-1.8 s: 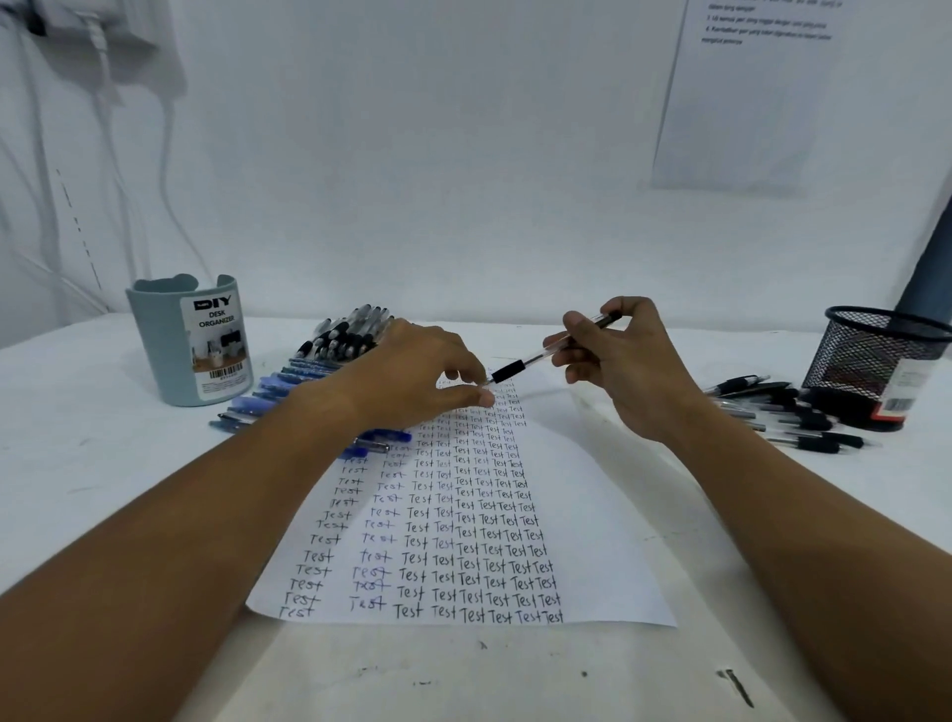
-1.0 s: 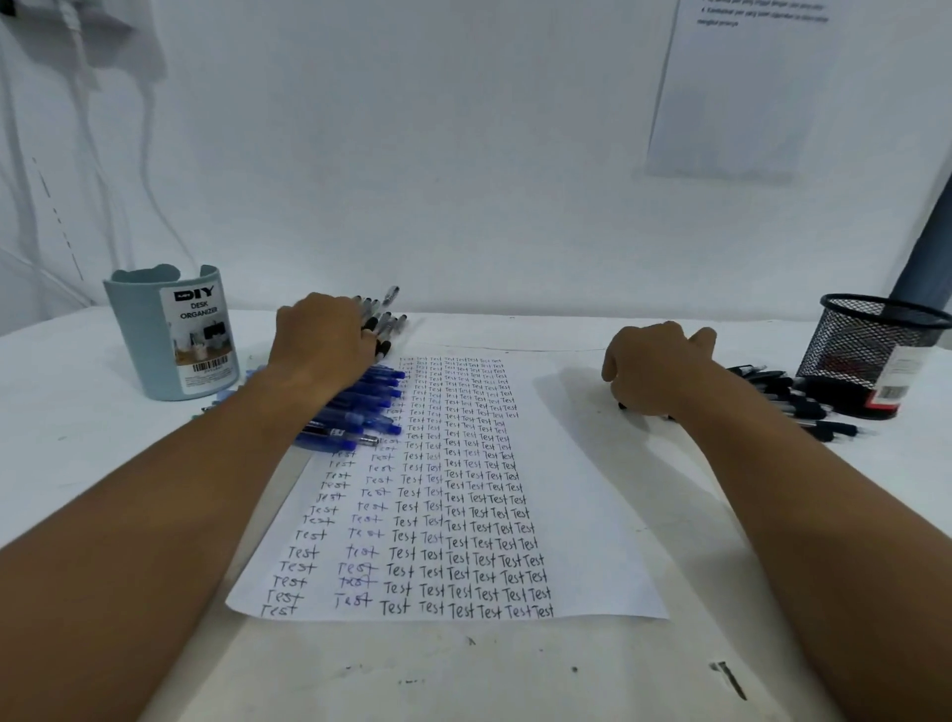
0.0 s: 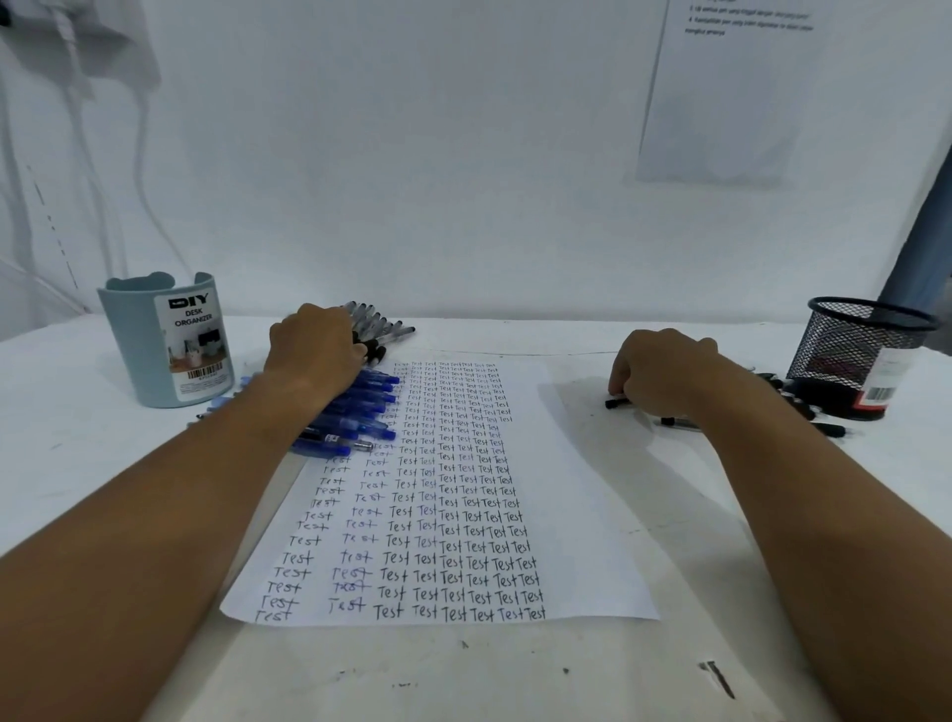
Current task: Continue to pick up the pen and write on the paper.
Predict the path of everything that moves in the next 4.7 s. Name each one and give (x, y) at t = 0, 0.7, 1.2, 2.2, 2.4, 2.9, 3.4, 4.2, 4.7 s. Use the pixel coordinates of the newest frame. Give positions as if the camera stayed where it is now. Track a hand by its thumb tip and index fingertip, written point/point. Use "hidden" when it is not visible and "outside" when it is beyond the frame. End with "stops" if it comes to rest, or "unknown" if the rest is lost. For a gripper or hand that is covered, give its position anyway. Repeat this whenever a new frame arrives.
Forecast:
clear pen with black grip: (622, 402) (548, 327) (581, 348) (560, 358) (558, 356) (563, 356) (564, 356) (566, 359) (587, 344)
left hand: (358, 339)/(337, 346) (404, 341)/(394, 345) (456, 399)/(457, 398) (463, 417)/(462, 407) stops
right hand: (651, 372)/(619, 377) (555, 325)/(534, 308) (564, 319)/(570, 274) (517, 402)/(533, 371) (515, 400)/(533, 372) (519, 399)/(537, 370) (522, 401)/(537, 370) (522, 403)/(540, 373) (579, 314)/(559, 354)

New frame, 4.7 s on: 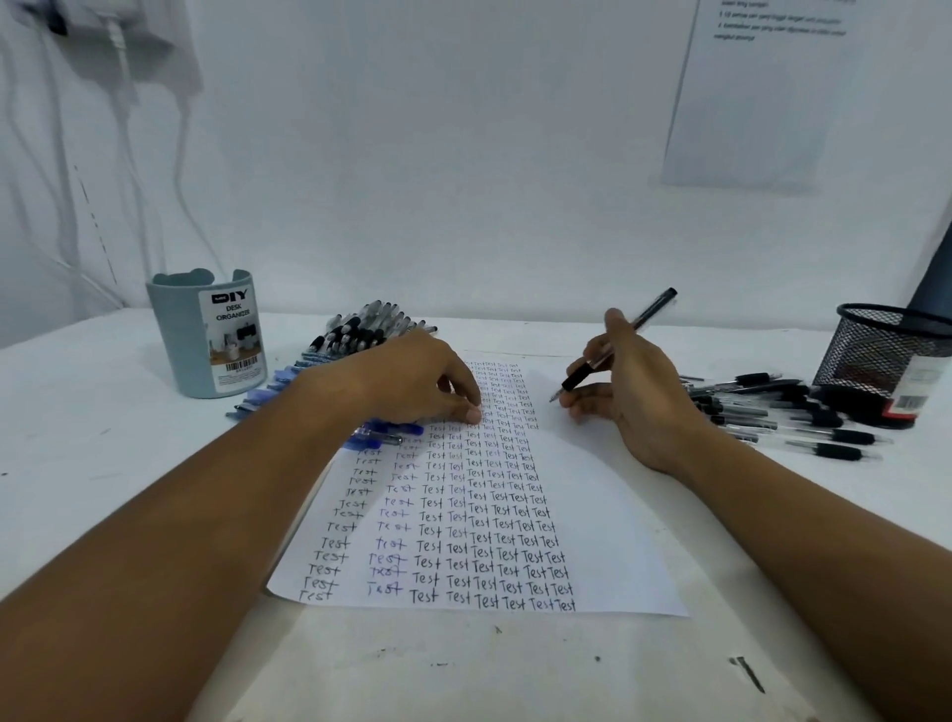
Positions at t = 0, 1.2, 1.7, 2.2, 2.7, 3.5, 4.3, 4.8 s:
clear pen with black grip: (613, 345) (583, 349) (416, 321) (412, 336) (421, 339) (428, 343) (416, 338) (417, 342)
left hand: (487, 414)/(484, 402) (518, 378)/(510, 380) (407, 335)/(396, 347) (377, 331)/(359, 341) (393, 345)/(386, 341) (405, 340)/(393, 348) (393, 343)/(377, 352) (393, 336)/(374, 344)
right hand: (606, 316)/(585, 355) (573, 335)/(617, 327) (643, 386)/(627, 368) (647, 387)/(625, 380) (617, 390)/(580, 374) (614, 387)/(578, 378) (612, 387)/(578, 378) (607, 383)/(576, 376)

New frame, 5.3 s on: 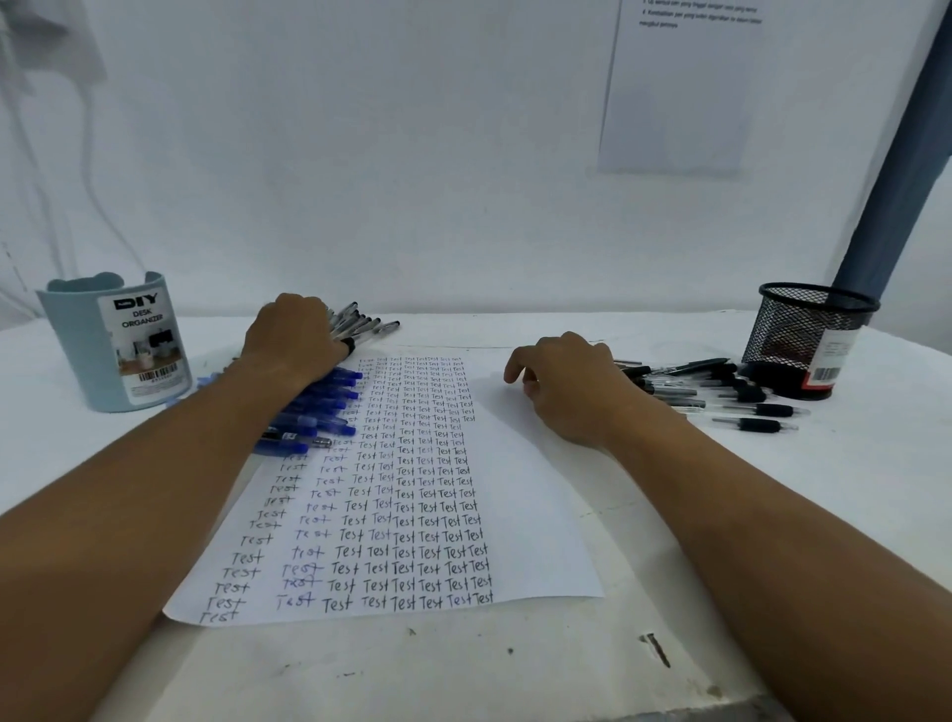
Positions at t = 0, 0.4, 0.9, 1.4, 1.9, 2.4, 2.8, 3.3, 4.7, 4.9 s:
clear pen with black grip: hidden (539, 389) (525, 356) (562, 321) (533, 336) (519, 349) (518, 349) (517, 349) (524, 351) (528, 347)
left hand: (346, 344)/(316, 353) (346, 344)/(316, 352) (349, 335)/(325, 342) (412, 385)/(411, 382) (424, 414)/(424, 406) stops
right hand: (535, 374)/(506, 369) (547, 378)/(522, 367) (547, 355)/(524, 341) (546, 307)/(532, 274) (494, 358)/(527, 331) (477, 405)/(492, 374) (474, 402)/(493, 378) (478, 401)/(494, 376) (482, 405)/(497, 376) (488, 401)/(501, 370)

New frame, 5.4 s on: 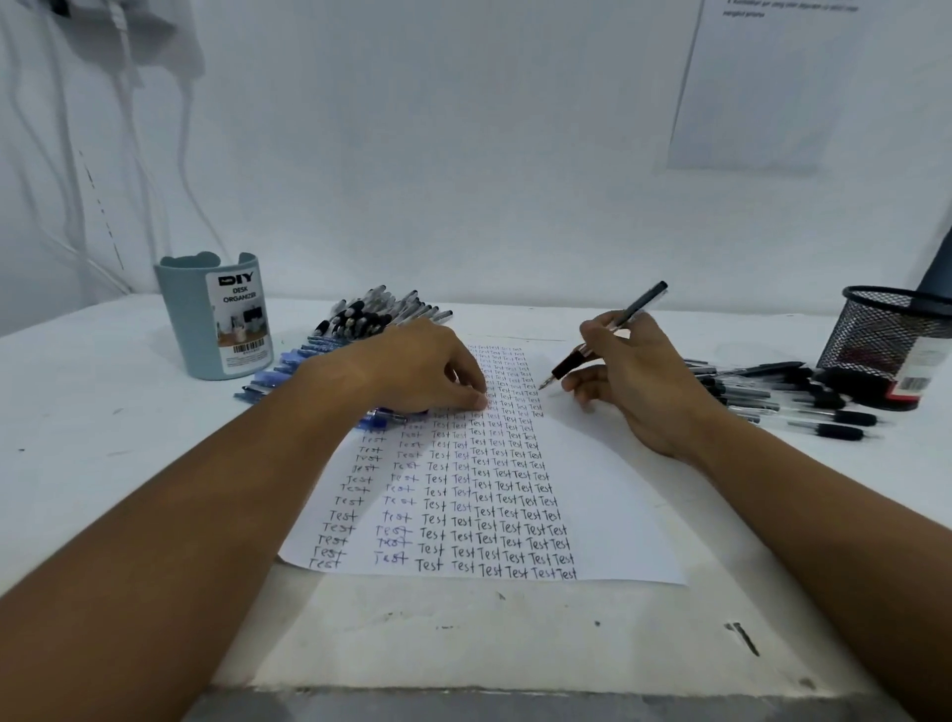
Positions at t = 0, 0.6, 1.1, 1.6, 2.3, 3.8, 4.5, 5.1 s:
clear pen with black grip: (602, 336) (609, 329) (567, 316) (391, 313) hidden hidden hidden hidden
solid dark green pen: hidden hidden hidden hidden (661, 375) (596, 351) stops
left hand: (492, 398)/(491, 392) (499, 383)/(492, 375) (501, 339)/(490, 351) (374, 316)/(358, 330) (385, 322)/(359, 330) (488, 383)/(485, 382) stops
right hand: (585, 326)/(596, 331) (612, 313)/(622, 309) (594, 304)/(616, 306) (661, 377)/(649, 366) (689, 370)/(674, 360) (556, 383)/(582, 351) (554, 389)/(574, 357) (559, 391)/(580, 356)

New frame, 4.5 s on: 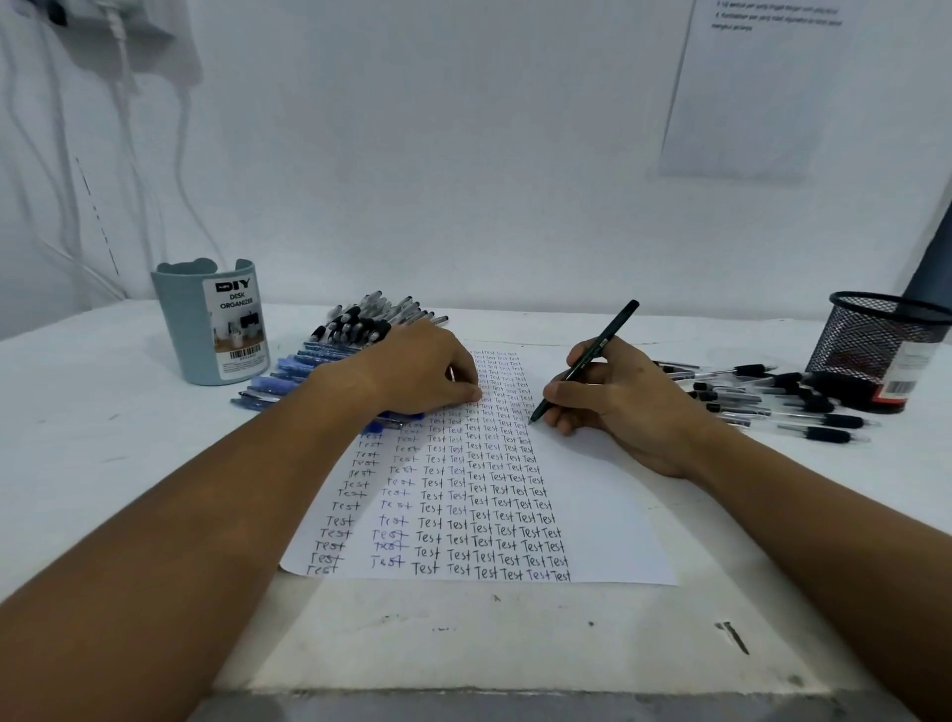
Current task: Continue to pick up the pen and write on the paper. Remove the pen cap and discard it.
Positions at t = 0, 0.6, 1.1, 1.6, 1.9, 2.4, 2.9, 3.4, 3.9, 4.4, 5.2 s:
solid dark green pen: (586, 359) (589, 359) (592, 359) (599, 323) (575, 319) (563, 346) (688, 403) hidden outside outside outside
left hand: (483, 390)/(481, 389) (481, 390)/(480, 388) (481, 391)/(480, 387) (491, 384)/(493, 364) (499, 385)/(506, 359) (501, 397)/(508, 373) (596, 426)/(594, 397) outside outside outside outside
right hand: (549, 394)/(569, 362) (554, 396)/(574, 360) (555, 395)/(575, 360) (572, 344)/(576, 350) (567, 350)/(572, 333) (577, 371)/(579, 358) (700, 408)/(691, 394) outside outside outside outside

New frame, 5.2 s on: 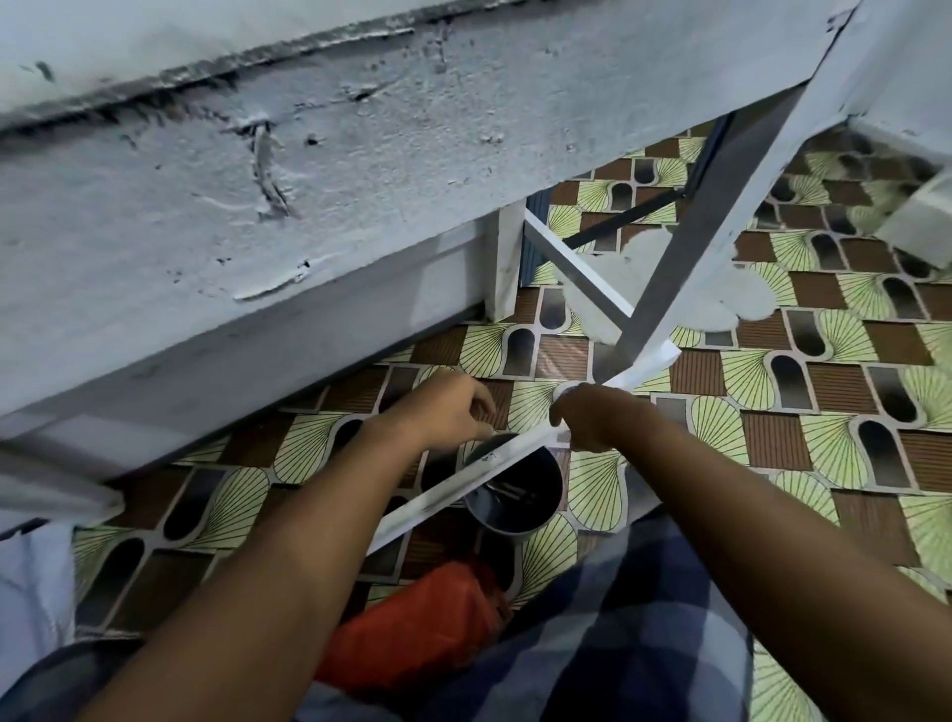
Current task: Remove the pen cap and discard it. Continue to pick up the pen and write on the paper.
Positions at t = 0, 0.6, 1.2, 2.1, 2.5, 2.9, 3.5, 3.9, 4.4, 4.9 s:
left hand: (495, 430)/(495, 412) (600, 327)/(599, 287) outside outside outside outside outside outside outside outside
right hand: (577, 439)/(560, 420) (673, 302)/(630, 247) outside outside outside outside outside outside outside outside

